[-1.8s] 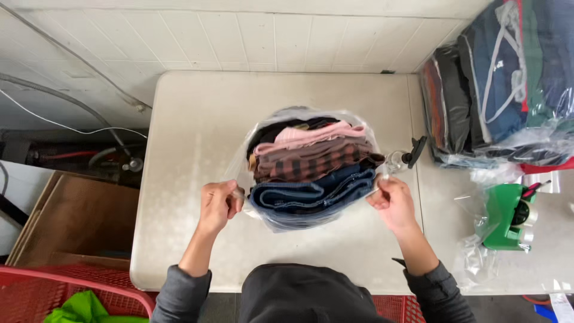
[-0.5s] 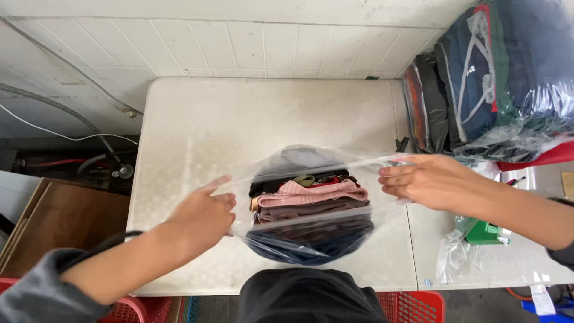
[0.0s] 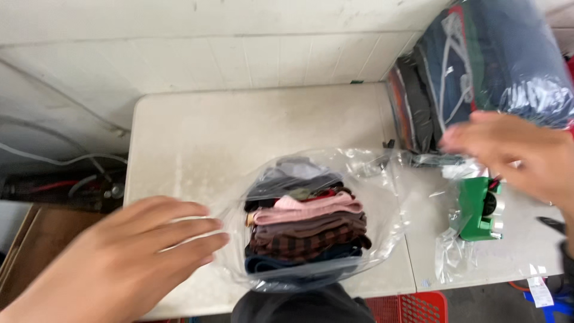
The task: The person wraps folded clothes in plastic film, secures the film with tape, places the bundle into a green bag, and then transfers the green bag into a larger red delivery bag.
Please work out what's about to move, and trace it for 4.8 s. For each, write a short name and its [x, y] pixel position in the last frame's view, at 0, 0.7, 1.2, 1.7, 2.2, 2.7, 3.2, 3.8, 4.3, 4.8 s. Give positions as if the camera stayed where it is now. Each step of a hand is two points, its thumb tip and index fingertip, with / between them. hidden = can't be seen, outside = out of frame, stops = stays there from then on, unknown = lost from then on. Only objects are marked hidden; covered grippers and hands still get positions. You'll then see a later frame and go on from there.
folded clothes in clear plastic bag: [307, 220] [295, 216] [302, 220] [302, 220] [302, 220] [302, 220] [301, 218] [302, 218] [303, 220] [304, 224]
clear spray bottle with black trigger: [381, 157] [383, 141] [387, 199] [432, 191] [411, 218] [405, 213] stops
left hand: [205, 269]/[225, 246] [244, 174]/[245, 176] [171, 310]/[185, 276] outside [168, 307]/[174, 243] [191, 258]/[212, 257] [171, 249]/[173, 253] [245, 162]/[283, 184] [195, 209]/[248, 205] [216, 227]/[234, 228]
right hand: [431, 164]/[450, 130] [375, 143]/[384, 119] [394, 202]/[343, 195] [426, 203]/[405, 190] [404, 214]/[409, 207] [437, 238]/[429, 220] [443, 196]/[428, 200] [322, 145]/[291, 166] [416, 166]/[349, 193] [384, 193]/[363, 203]

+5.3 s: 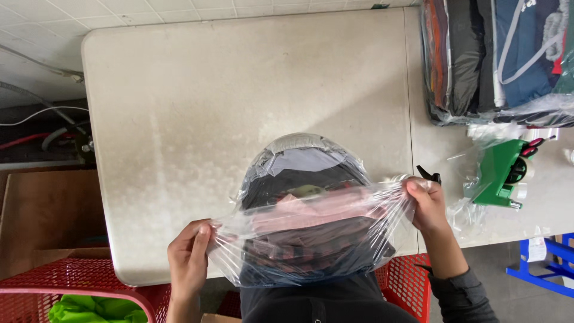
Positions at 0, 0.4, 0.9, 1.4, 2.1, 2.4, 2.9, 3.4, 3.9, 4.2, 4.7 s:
folded clothes in clear plastic bag: [309, 214] [310, 217] [308, 211] [305, 211] [311, 214] [309, 211] [304, 212] [260, 188] [257, 191] [286, 206] [311, 221]
left hand: [204, 233]/[217, 231] [219, 241]/[215, 236] [207, 229]/[210, 239] [202, 224]/[210, 230] [305, 230]/[289, 204] [290, 220]/[282, 213] [288, 212]/[279, 210] [231, 191]/[223, 192] [226, 189]/[217, 191] [269, 202]/[255, 205] [292, 207]/[285, 198]
right hand: [408, 188]/[412, 207] [413, 195]/[407, 207] [399, 177]/[402, 194] [390, 183]/[402, 201] [389, 185]/[405, 204] [392, 179]/[392, 194] [506, 202]/[498, 208] [517, 204]/[508, 206] [504, 223]/[502, 234] [497, 217]/[502, 224] [328, 251]/[345, 219]

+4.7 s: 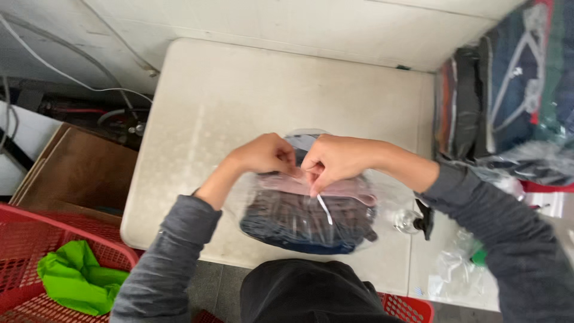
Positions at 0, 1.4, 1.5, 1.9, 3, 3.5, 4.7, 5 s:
folded clothes in clear plastic bag: [308, 197] [309, 196] [309, 196] [277, 190] [308, 192] [316, 194] [310, 188] [308, 194]
left hand: [295, 180]/[290, 173] [216, 155]/[228, 149] [193, 174]/[208, 168] [185, 168]/[184, 172] [206, 183]/[211, 186] [213, 174]/[218, 183] [262, 199]/[273, 174] [266, 204]/[270, 181]
right hand: [315, 209]/[335, 184] [534, 241]/[532, 247] [508, 266]/[521, 275] [510, 263]/[507, 264] [452, 183]/[489, 206] [268, 198]/[277, 168] [401, 186]/[396, 172] [419, 192]/[422, 180]

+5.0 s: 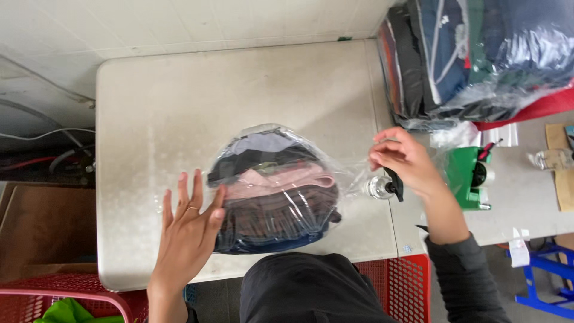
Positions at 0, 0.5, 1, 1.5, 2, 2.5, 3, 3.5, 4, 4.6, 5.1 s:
folded clothes in clear plastic bag: [274, 190] [261, 188] [252, 194] [258, 190] [252, 194] [258, 191] [267, 194] [270, 192] [280, 184] [281, 181] [272, 175]
left hand: [222, 217]/[224, 191] [387, 218]/[373, 191] [388, 206]/[364, 170] [387, 206]/[363, 170] [385, 207]/[360, 170] [395, 204]/[365, 167] [402, 207]/[371, 166] [401, 210]/[374, 170] [111, 235]/[135, 205] [247, 252]/[211, 217] [254, 246]/[254, 238]
right hand: [376, 161]/[377, 149] [375, 157]/[379, 138] [476, 198]/[489, 201] [491, 230]/[495, 232] [465, 224]/[465, 230] [326, 179]/[348, 149] [310, 173]/[313, 148] [290, 123]/[304, 123] [367, 202]/[357, 197] [360, 249]/[365, 208] [268, 244]/[264, 240]

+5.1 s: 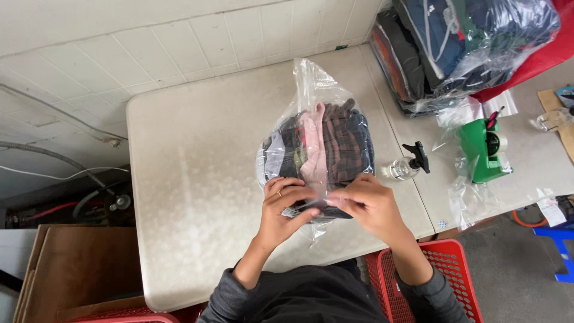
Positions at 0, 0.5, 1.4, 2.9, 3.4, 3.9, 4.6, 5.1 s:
folded clothes in clear plastic bag: [317, 154] [317, 156] [316, 156] [322, 163] [329, 163] [320, 163] [316, 161] [315, 158]
left hand: [319, 211]/[316, 204] [318, 213]/[314, 212] [310, 206]/[307, 206] [299, 207]/[293, 220] [318, 205]/[316, 209] [313, 204]/[312, 204] [314, 205]/[308, 199] [305, 200]/[305, 202]
right hand: [333, 204]/[328, 200] [318, 220]/[332, 194] [333, 205]/[337, 208] [499, 187]/[503, 197] [394, 221]/[403, 213] [323, 210]/[336, 191] [326, 192]/[335, 175] [321, 173]/[315, 146]

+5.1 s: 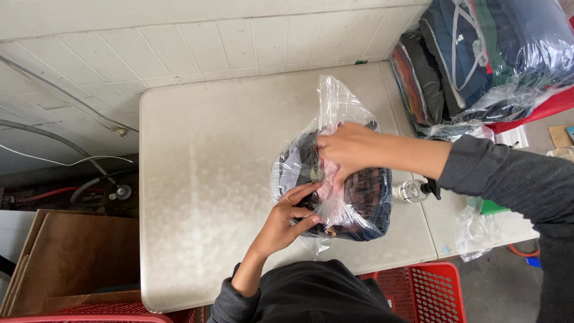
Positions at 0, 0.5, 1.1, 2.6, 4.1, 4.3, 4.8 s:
left hand: [322, 223]/[322, 225] [291, 186]/[284, 171] [341, 124]/[338, 117] [345, 133]/[345, 126] [339, 143]/[334, 125] [332, 140]/[329, 137] [333, 143]/[332, 132]
right hand: [338, 195]/[333, 166] [352, 117]/[361, 104] [339, 98]/[335, 83] [374, 115]/[356, 116] [335, 139]/[338, 134] [344, 140]/[340, 129] [343, 139]/[342, 136]

